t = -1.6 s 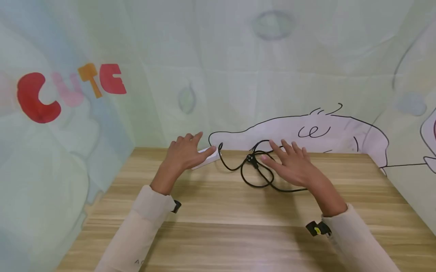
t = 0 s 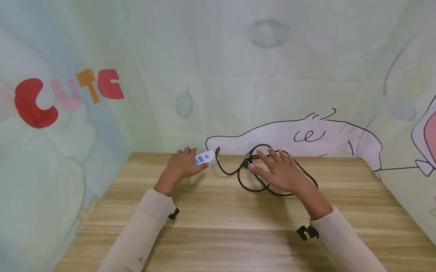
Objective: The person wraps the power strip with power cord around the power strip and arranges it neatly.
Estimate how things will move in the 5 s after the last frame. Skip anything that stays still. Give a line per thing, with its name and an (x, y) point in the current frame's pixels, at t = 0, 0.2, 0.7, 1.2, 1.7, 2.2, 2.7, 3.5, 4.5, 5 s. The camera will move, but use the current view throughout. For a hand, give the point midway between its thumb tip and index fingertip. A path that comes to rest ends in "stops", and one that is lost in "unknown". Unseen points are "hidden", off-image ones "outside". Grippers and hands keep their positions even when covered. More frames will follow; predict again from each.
white power strip with black cord: (202, 159) (202, 159) (202, 159) (203, 159) (204, 159) (203, 159) (206, 157) (211, 155) (216, 154) (217, 158)
left hand: (193, 156) (192, 158) (193, 160) (196, 160) (194, 162) (195, 161) (197, 158) (203, 156) (209, 155) (209, 159)

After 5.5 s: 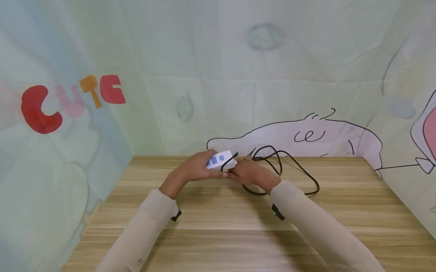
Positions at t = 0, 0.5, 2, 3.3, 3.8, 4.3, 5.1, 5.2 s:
white power strip with black cord: (217, 160) (217, 159) (226, 165) (224, 151) (223, 145) (224, 144) (232, 160) (232, 161)
left hand: (214, 165) (214, 162) (220, 168) (218, 156) (217, 150) (220, 148) (230, 165) (231, 166)
right hand: (216, 170) (223, 170) (226, 154) (224, 150) (228, 154) (228, 171) (236, 169) (240, 170)

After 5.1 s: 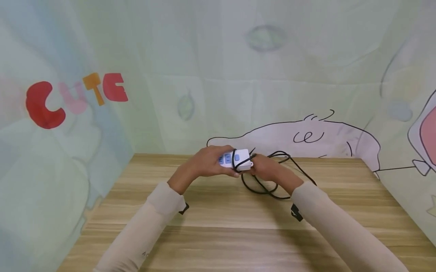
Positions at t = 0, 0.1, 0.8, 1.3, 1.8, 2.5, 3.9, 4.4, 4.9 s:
white power strip with black cord: (232, 159) (232, 160) (231, 161) (229, 158) (228, 159) (236, 170) (238, 171) (240, 170) (236, 165)
left hand: (229, 164) (230, 165) (229, 165) (226, 163) (226, 163) (231, 174) (230, 174) (232, 173) (228, 166)
right hand: (236, 168) (239, 169) (240, 175) (235, 176) (237, 176) (243, 174) (234, 160) (239, 159) (242, 157)

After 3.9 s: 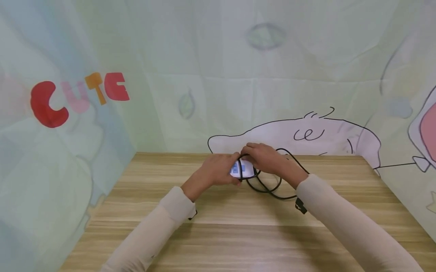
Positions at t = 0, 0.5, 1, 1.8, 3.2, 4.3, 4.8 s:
white power strip with black cord: (238, 168) (241, 168) (237, 163) (234, 157) (234, 148) (241, 159) (242, 165)
left hand: (230, 172) (232, 170) (229, 164) (226, 158) (230, 152) (230, 168) (229, 172)
right hand: (234, 158) (239, 157) (242, 155) (247, 161) (235, 165) (237, 167) (238, 161)

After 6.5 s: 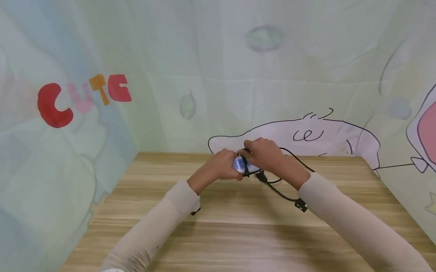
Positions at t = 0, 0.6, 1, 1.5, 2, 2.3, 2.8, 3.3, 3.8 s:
white power strip with black cord: (243, 165) (237, 157) (239, 157) (241, 151) (241, 150) (240, 151) (243, 156) (246, 162) hidden
left hand: (231, 172) (227, 166) (227, 165) (231, 161) (231, 161) (231, 162) (232, 166) (235, 172) unknown
right hand: (236, 154) (232, 163) (229, 173) (233, 178) (239, 178) (241, 178) (249, 172) (251, 156) unknown

